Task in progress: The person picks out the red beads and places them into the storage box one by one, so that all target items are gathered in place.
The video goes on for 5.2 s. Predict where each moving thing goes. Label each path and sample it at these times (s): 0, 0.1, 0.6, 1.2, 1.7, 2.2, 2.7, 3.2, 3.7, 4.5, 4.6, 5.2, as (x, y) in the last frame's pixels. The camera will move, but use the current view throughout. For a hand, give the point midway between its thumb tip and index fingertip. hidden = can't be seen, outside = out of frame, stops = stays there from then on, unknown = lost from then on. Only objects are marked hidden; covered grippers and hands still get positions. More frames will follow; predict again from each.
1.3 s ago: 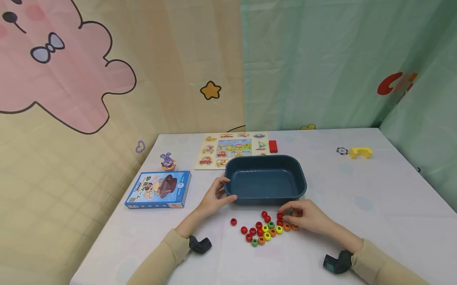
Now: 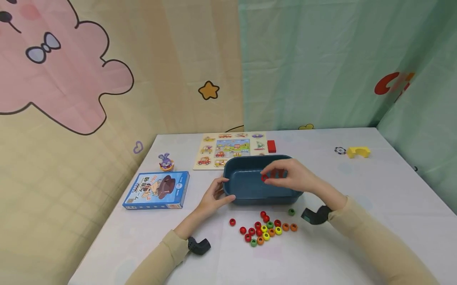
red bead: (264, 178) (255, 168) (235, 168) (236, 175) stops
red bead: (278, 223) (278, 223) (278, 223) (278, 223) (278, 223) (278, 223) (278, 223) (278, 223) (277, 222) (259, 187) (252, 176) (240, 173)
right hand: (263, 180) (254, 171) (233, 168) (233, 175) (232, 163) (257, 193) (273, 220) (274, 222) (274, 224) (259, 187) (251, 176) (238, 173)

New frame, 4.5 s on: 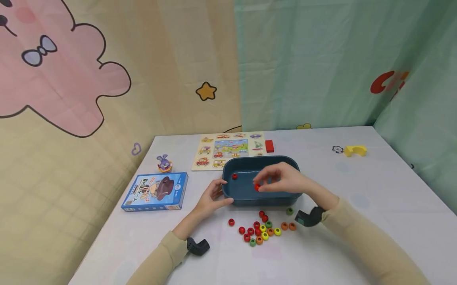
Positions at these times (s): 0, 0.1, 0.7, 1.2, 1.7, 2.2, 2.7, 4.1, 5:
red bead: (257, 187) (250, 176) (238, 173) (239, 176) stops
red bead: (265, 219) (265, 219) (265, 219) (265, 219) (265, 219) (265, 219) (265, 220) (263, 205) (244, 173)
right hand: (257, 187) (249, 176) (236, 173) (236, 176) (240, 172) (263, 218) (264, 223) (262, 207) (241, 173)

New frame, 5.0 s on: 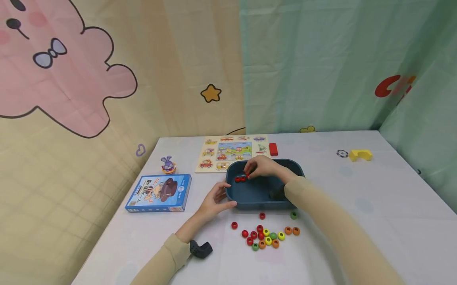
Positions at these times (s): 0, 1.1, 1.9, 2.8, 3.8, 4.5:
red bead: (262, 216) (262, 216) (262, 216) (263, 217) (261, 176) (253, 175)
right hand: (245, 175) (244, 169) (263, 223) (261, 220) (258, 178) (250, 175)

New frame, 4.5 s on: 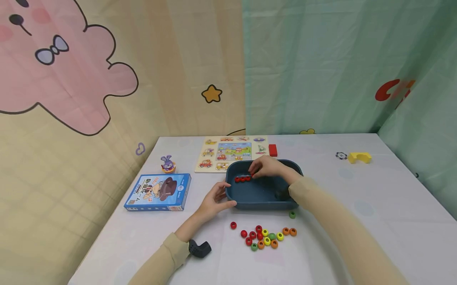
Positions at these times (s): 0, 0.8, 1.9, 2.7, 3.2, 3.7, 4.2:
red bead: (258, 229) (258, 229) (258, 229) (255, 226) (256, 170) (260, 176) (259, 178)
right hand: (250, 175) (252, 175) (257, 229) (251, 228) (253, 173) (256, 176) (254, 176)

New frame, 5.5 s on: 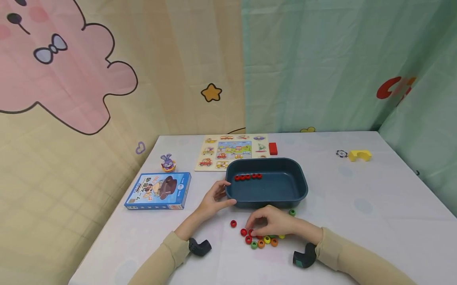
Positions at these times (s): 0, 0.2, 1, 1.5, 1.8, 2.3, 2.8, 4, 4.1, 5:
red bead: (251, 232) (250, 231) (240, 168) (237, 176) (236, 181) (237, 184) stops
red bead: (259, 236) (259, 236) (259, 236) (259, 236) (259, 236) (259, 236) (259, 236) (259, 236) (260, 236) (252, 194)
right hand: (247, 233) (246, 234) (237, 172) (234, 179) (234, 183) (233, 182) (254, 198) (257, 239) (257, 239) (251, 197)

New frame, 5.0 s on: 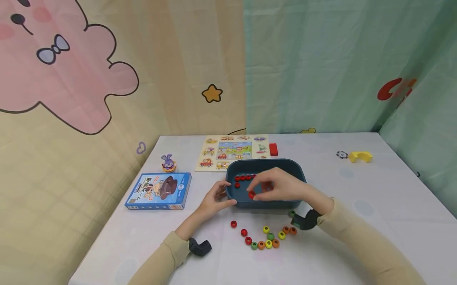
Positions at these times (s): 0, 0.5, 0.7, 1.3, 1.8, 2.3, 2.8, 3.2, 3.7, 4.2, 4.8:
red bead: (252, 195) (243, 178) (241, 181) (243, 185) stops
red bead: (244, 233) (244, 233) (244, 233) (244, 233) (244, 233) (244, 233) (244, 233) (243, 230) (247, 228) (249, 169) (247, 174)
right hand: (251, 197) (240, 178) (240, 182) (241, 185) (240, 178) (243, 210) (239, 234) (238, 235) (243, 233) (248, 172) (244, 177)

